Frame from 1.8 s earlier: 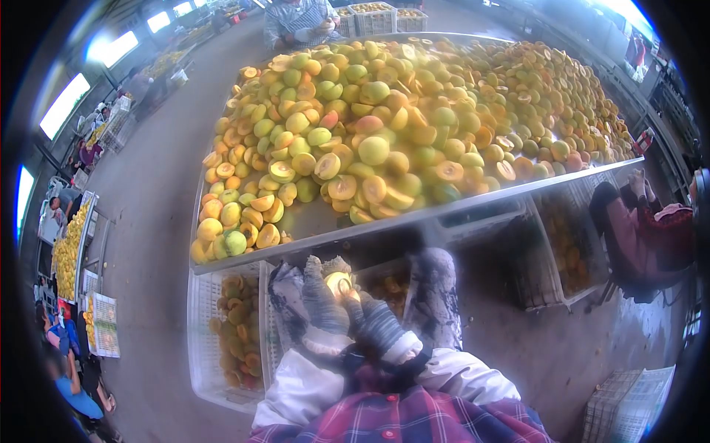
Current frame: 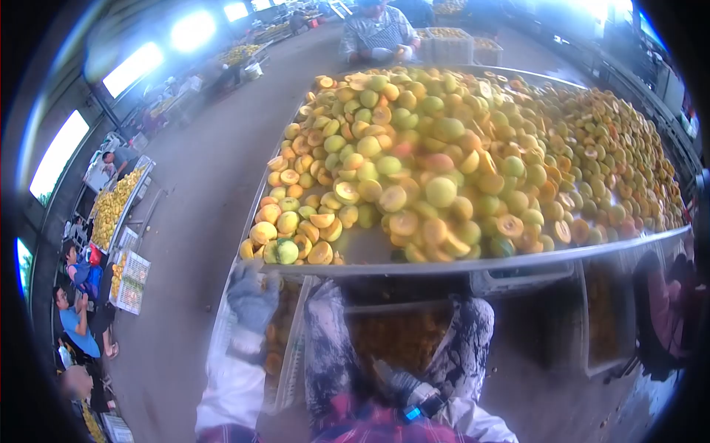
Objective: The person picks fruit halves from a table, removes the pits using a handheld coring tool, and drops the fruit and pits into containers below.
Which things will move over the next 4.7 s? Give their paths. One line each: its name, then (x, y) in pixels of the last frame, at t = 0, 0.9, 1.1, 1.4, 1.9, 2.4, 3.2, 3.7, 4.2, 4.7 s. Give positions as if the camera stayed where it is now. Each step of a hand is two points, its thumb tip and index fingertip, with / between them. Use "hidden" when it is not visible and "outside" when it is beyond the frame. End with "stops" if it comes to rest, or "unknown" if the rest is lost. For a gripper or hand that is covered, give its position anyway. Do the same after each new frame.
metal coring tool: (377, 363) (399, 314) (405, 320) (383, 341) (387, 340) hidden hidden hidden (375, 355) (372, 365)
yellow peach half: (322, 219) (375, 337) (368, 333) (375, 347) (387, 339) (394, 328) (383, 329) (377, 345) (373, 344) (372, 355)
left hand: (270, 272)/(256, 263) (380, 331)/(369, 318) (352, 320)/(369, 317) (367, 335)/(380, 326) (369, 312)/(387, 324) (381, 302)/(386, 302) (383, 297)/(391, 321) (370, 315)/(381, 324) (359, 303)/(379, 324) (352, 319)/(379, 335)
right hand: (368, 367)/(359, 370) (389, 330)/(387, 321) (395, 346)/(397, 329) (380, 372)/(386, 339) (377, 359)/(381, 352) (380, 353)/(382, 344) (378, 349)/(370, 355) (374, 373)/(367, 362) (371, 367)/(368, 354) (372, 375)/(370, 376)

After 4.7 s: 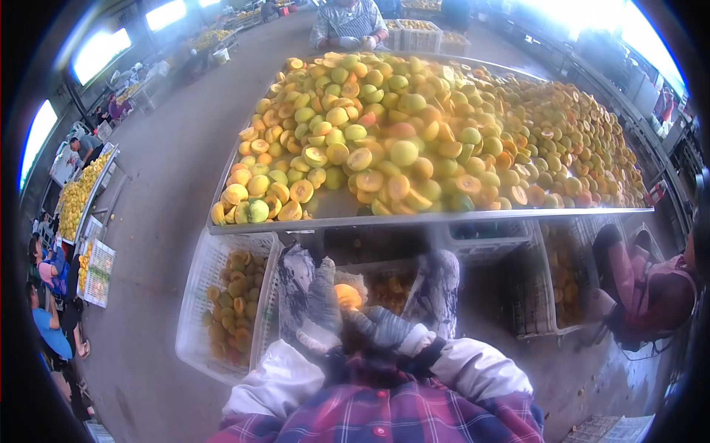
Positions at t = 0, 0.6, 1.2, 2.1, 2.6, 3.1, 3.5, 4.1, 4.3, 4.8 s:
metal coring tool: (347, 310) (341, 334) (345, 306) (351, 270) (354, 287) (351, 290) (355, 289) (354, 309) (354, 303) (341, 272)
yellow peach half: (302, 190) (302, 190) (325, 180) (349, 259) (357, 280) (361, 274) (359, 274) hidden hidden hidden
yellow peach half: (278, 193) (278, 193) (278, 193) (278, 193) (278, 193) (278, 193) (278, 193) (285, 208) (287, 215) (295, 233)
left hand: (326, 259)/(352, 276) (240, 298)/(230, 289) (326, 194)/(332, 175) (342, 247)/(343, 244) (349, 250)/(358, 263) (365, 245)/(369, 249) (352, 234)/(368, 245) (283, 189)/(290, 179) (278, 191)/(283, 182) (276, 216)/(297, 211)
right hand: (348, 319)/(345, 324) (346, 341)/(345, 347) (355, 313)/(349, 310) (355, 290)/(351, 270) (357, 298)/(348, 296) (355, 297)/(340, 296) (370, 300)/(351, 298) (358, 319)/(354, 309) (358, 313)/(355, 304) (347, 299)/(339, 278)

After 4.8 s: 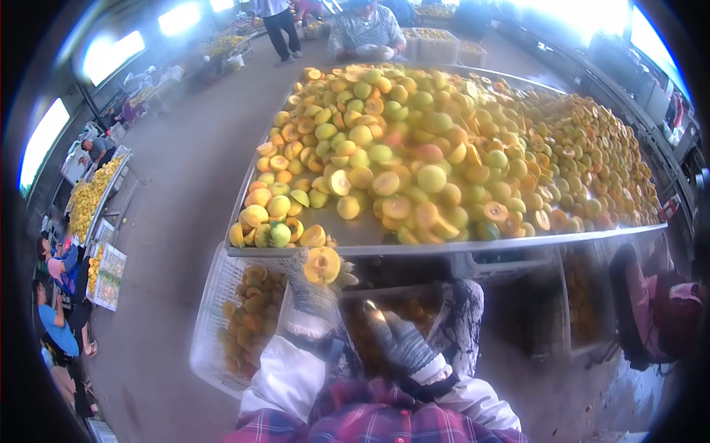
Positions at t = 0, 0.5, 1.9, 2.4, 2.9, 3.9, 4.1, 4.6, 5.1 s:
metal coring tool: (369, 307) (375, 300) (367, 321) (369, 322) (371, 323) (380, 338) (381, 338) (382, 288) (380, 303)
yellow peach half: (322, 265) (366, 295) (372, 315) (371, 314) (381, 315) hidden hidden hidden hidden
yellow peach half: (339, 183) (339, 183) (339, 183) (339, 183) (339, 183) (339, 180) (341, 198) (347, 261) (374, 300)
left hand: (302, 248)/(324, 242) (361, 283)/(354, 274) (364, 302)/(372, 304) (362, 292)/(358, 281) (369, 283)/(367, 283) (340, 185)/(327, 166) (343, 192)/(336, 172) (332, 240)/(343, 236) (370, 280)/(369, 271)
right hand: (375, 335)/(368, 313) (380, 323)/(378, 298) (372, 327)/(364, 335) (371, 323)/(354, 335) (372, 337)/(363, 336) (374, 347)/(368, 336) (379, 343)/(372, 330) (382, 312)/(379, 294) (375, 326)/(380, 304)

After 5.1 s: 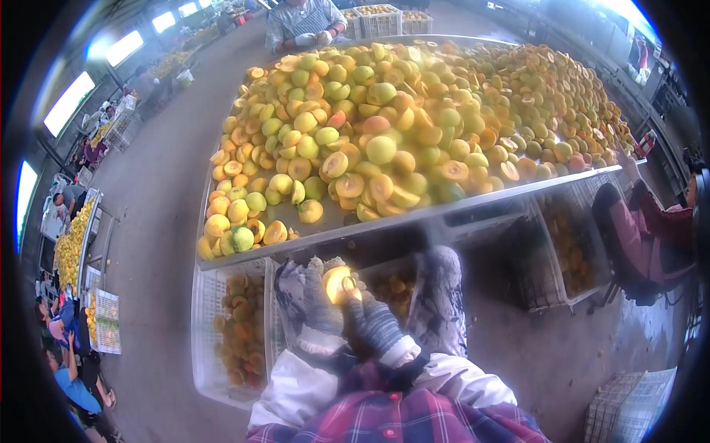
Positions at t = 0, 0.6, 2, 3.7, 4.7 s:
metal coring tool: (349, 287) (360, 290) (363, 291) (386, 268) (362, 300)
yellow peach half: (338, 285) (361, 282) (378, 281) (371, 285) (367, 294)
left hand: (327, 266)/(327, 257) (359, 274)/(356, 264) (355, 263)/(362, 264) (345, 266)/(357, 263) (359, 283)/(358, 274)
right hand: (349, 311)/(349, 287) (360, 305)/(359, 298) (366, 302)/(360, 297) (381, 273)/(365, 267) (367, 308)/(360, 315)

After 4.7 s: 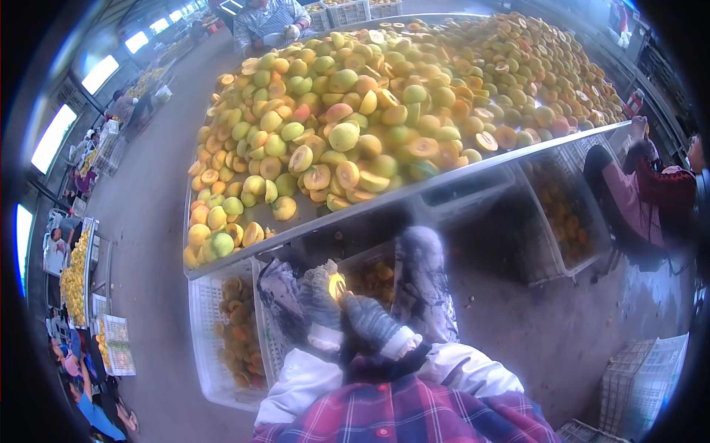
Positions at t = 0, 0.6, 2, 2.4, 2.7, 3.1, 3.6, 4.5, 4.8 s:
metal coring tool: (341, 291) (335, 301) (331, 302) (326, 304) (324, 309) (326, 306) (329, 303) (315, 279) (330, 296)
yellow peach half: (336, 286) (331, 295) (331, 288) (328, 289) (278, 297) hidden hidden hidden hidden
yellow peach half: (284, 208) (284, 208) (284, 208) (284, 208) (284, 208) (284, 208) (274, 200) (302, 276) (325, 287)
left hand: (332, 275)/(330, 265) (342, 284)/(343, 276) (333, 274)/(322, 264) (303, 264)/(310, 249) (246, 275)/(273, 276) (232, 245)/(221, 236) (276, 188)/(275, 185) (299, 264)/(289, 259) (322, 277)/(322, 272)
right hand: (345, 299)/(341, 307) (339, 321)/(340, 310) (326, 313)/(326, 318) (337, 298)/(320, 302) (335, 338)/(326, 339) (327, 338)/(338, 348) (333, 300)/(329, 303) (323, 306)/(318, 283) (333, 307)/(327, 304)

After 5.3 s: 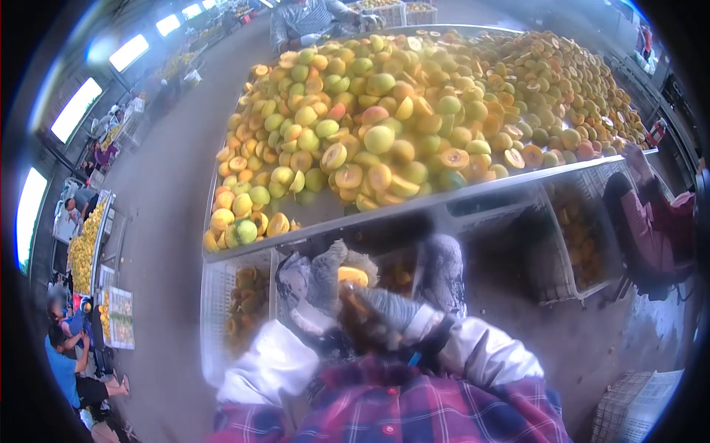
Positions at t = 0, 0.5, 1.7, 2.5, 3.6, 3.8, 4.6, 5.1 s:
metal coring tool: (347, 287) (352, 325) (345, 275) (350, 280) (351, 279) (351, 279) (349, 283) (356, 278)
yellow peach half: (283, 175) (283, 175) (325, 267) (346, 273) (352, 272) (353, 273) (353, 276) (355, 266)
left hand: (343, 251)/(358, 265) (232, 277)/(229, 272) (328, 257)/(325, 247) (334, 266)/(338, 260) (332, 250)/(338, 247) (335, 250)/(343, 253) (334, 247)/(352, 249) (334, 244)/(342, 243)
right hand: (367, 290)/(346, 292) (352, 322)/(358, 344) (352, 307)/(348, 279) (355, 304)/(352, 276) (353, 303)/(350, 293) (350, 296)/(347, 291) (347, 315)/(348, 289) (356, 295)/(352, 279)

